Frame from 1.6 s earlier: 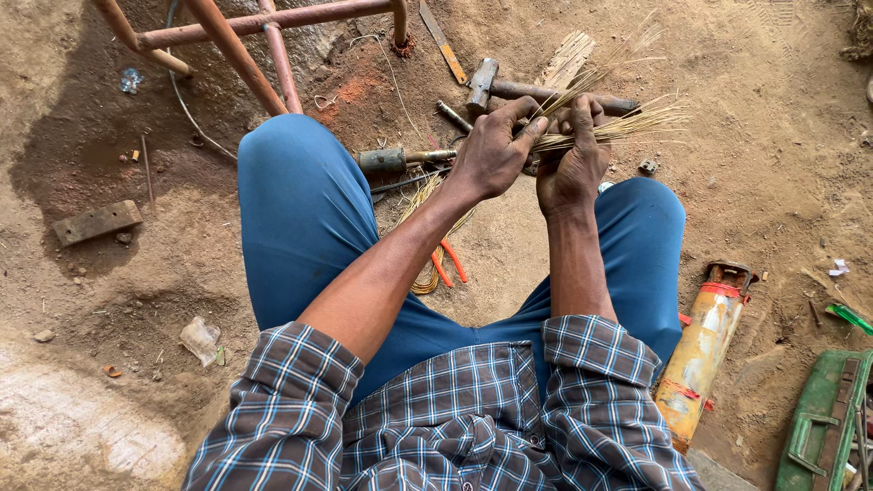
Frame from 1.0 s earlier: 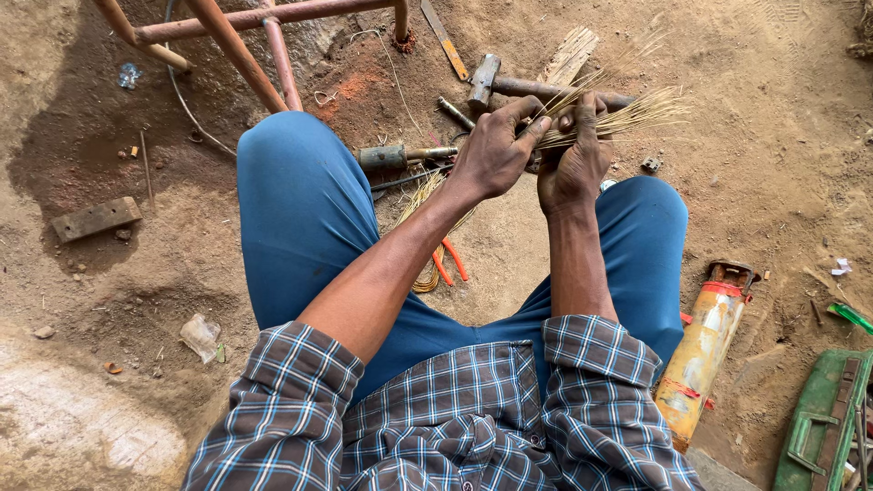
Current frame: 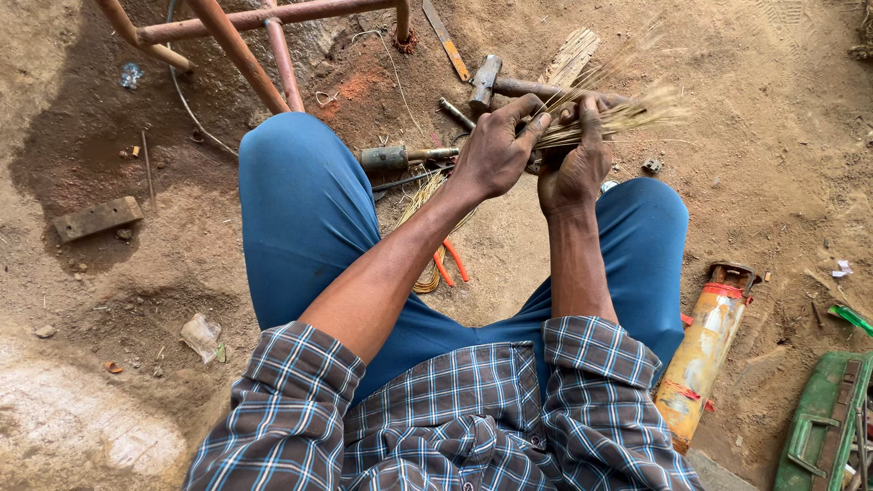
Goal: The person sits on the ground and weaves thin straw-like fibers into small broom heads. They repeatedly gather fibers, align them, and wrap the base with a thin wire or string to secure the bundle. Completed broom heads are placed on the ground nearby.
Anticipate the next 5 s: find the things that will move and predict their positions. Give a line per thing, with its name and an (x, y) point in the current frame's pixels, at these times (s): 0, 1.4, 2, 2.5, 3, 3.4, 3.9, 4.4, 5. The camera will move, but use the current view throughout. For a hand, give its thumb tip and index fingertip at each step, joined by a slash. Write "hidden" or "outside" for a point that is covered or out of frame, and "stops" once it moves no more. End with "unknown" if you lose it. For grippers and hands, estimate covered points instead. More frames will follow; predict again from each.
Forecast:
large straw-coloured strand bundle: (578, 128) (576, 126) (578, 126) (578, 126) (575, 126) (577, 127) (579, 128) (593, 140) (487, 99)
left hand: (543, 118)/(545, 122) (544, 122)/(545, 122) (544, 124)/(548, 122) (547, 123)/(548, 118) (545, 121)/(545, 120) (545, 121)/(545, 117) (547, 124)/(550, 121) (560, 166)/(527, 160) (483, 56)/(492, 44)
right hand: (589, 104)/(584, 102) (590, 105)/(576, 104) (593, 108)/(581, 105) (589, 104)/(584, 103) (587, 107)/(578, 102) (586, 104)/(581, 98) (587, 109)/(582, 98) (688, 106)/(648, 130) (453, 167)/(535, 82)

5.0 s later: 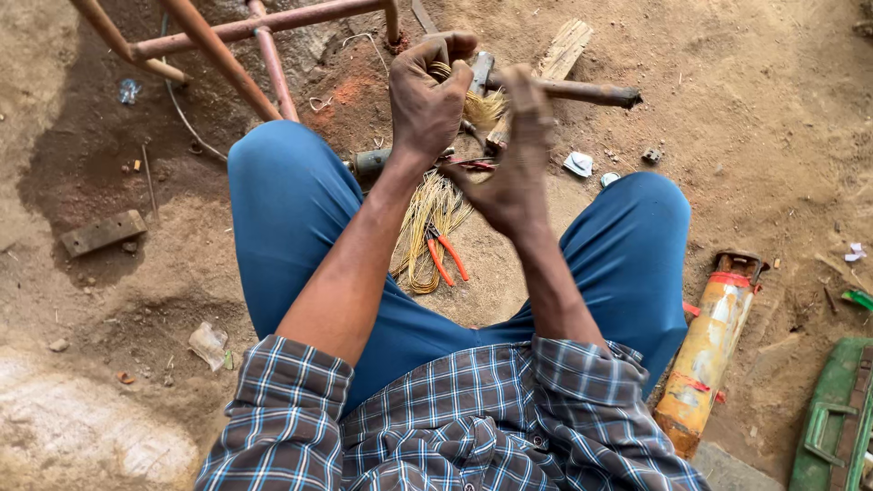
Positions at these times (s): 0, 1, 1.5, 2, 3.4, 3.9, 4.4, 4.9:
large straw-coloured strand bundle: (471, 98) (722, 356) outside outside outside (648, 420) (641, 419) (718, 462)
right hand: (439, 168)/(516, 79) (573, 371)/(573, 316) outside outside outside (610, 426)/(665, 445) (614, 442)/(648, 441) (688, 468)/(690, 458)

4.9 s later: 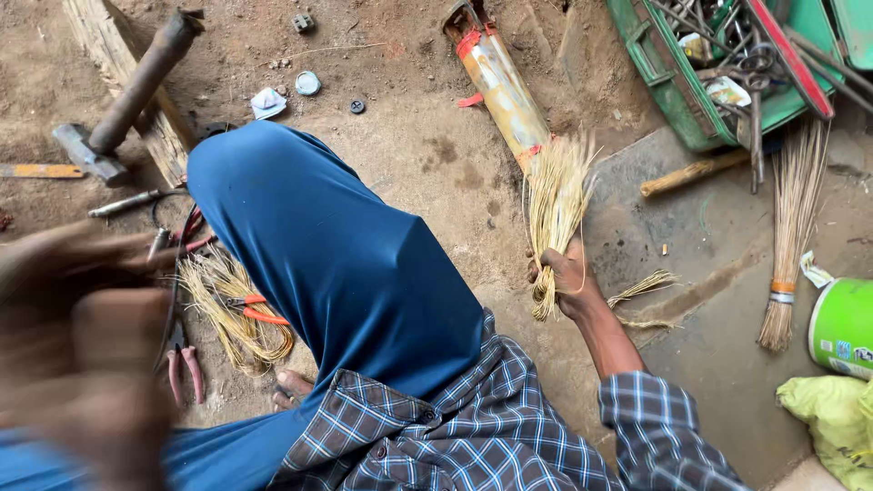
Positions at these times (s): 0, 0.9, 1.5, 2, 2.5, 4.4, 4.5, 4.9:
large straw-coloured strand bundle: (554, 221) (518, 170) (544, 209) (564, 207) (574, 198) (625, 248) (625, 248) hidden
thin bent strand bundle: (634, 295) (634, 295) (634, 295) (634, 295) (634, 295) (751, 256) (792, 181) outside
left hand: (192, 303)/(10, 248) (562, 136)/(550, 153) (605, 218)/(599, 215) (642, 225)/(649, 240) (598, 233)/(597, 202) unknown
right hand: (540, 252)/(539, 239) (530, 290)/(516, 237) (523, 299)/(525, 271) (524, 343)/(540, 346) (512, 278)/(517, 261) (781, 259)/(759, 254) (786, 214)/(778, 209) (120, 276)/(123, 264)

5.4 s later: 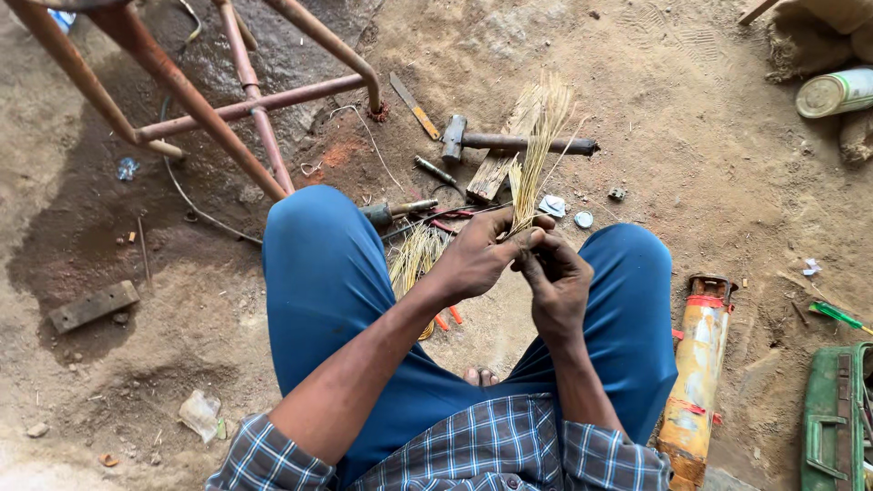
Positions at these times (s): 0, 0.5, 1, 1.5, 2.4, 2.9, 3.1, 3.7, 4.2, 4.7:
thin bent strand bundle: (529, 184) (522, 189) (540, 182) (547, 181) (553, 178) (548, 150) (463, 112) (579, 157) (862, 281) outside
few loose strands: hidden hidden hidden hidden (568, 189) (558, 197) (635, 255) (831, 402) (652, 476) (629, 488)
left hand: (539, 235)/(549, 230) (532, 227)/(545, 229) (539, 226)/(549, 228) (543, 230)/(548, 239) (543, 222)/(549, 230) (485, 178)/(494, 205) (405, 145)/(426, 164) (410, 175)/(412, 200) (582, 228)/(566, 257) outside/(830, 379)
right hand: (524, 254)/(525, 240) (546, 250)/(539, 238) (551, 245)/(539, 228) (530, 248)/(527, 236) (562, 239)/(554, 231) (607, 253)/(602, 280) (762, 292)/(749, 331) (805, 431)/(778, 433) outside outside

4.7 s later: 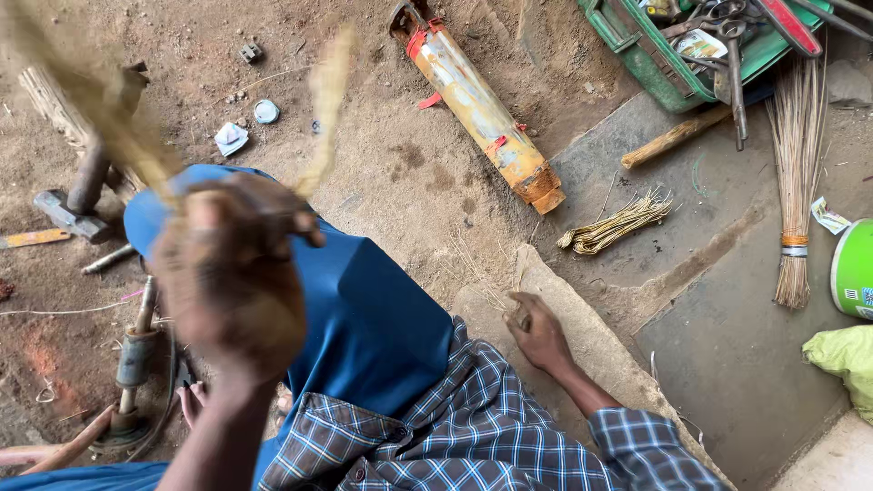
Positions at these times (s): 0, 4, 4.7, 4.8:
thin bent strand bundle: (150, 170) outside outside outside
left hand: (201, 220)/(260, 261) outside outside outside
right hand: (508, 319)/(513, 298) outside outside outside

